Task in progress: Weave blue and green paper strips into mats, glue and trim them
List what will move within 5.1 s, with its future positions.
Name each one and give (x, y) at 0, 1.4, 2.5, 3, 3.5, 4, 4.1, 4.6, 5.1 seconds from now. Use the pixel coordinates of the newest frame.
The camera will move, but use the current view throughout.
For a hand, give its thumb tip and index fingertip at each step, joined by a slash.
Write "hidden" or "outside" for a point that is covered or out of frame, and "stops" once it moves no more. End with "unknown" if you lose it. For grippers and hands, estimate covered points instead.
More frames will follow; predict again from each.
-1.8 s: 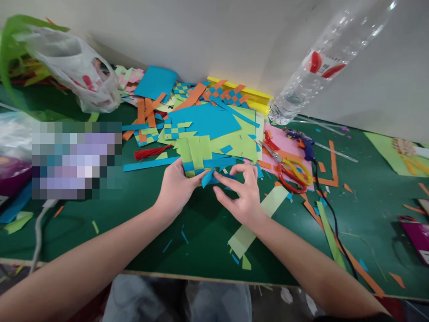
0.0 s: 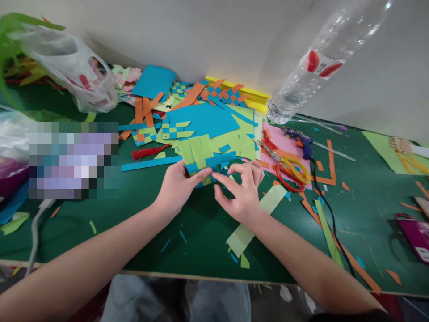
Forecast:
blue and green woven paper mat: (202, 162) (215, 169) (215, 169) (215, 169) (215, 169) (213, 165) stops
left hand: (213, 168)/(210, 160) (219, 178)/(216, 169) (217, 178)/(215, 170) (217, 179)/(215, 172) (217, 179)/(213, 173) (218, 175)/(216, 169) stops
right hand: (221, 183)/(215, 177) (221, 180)/(221, 177) (225, 178)/(225, 174) (225, 178)/(226, 176) (226, 177)/(227, 178) (224, 176)/(221, 176) stops

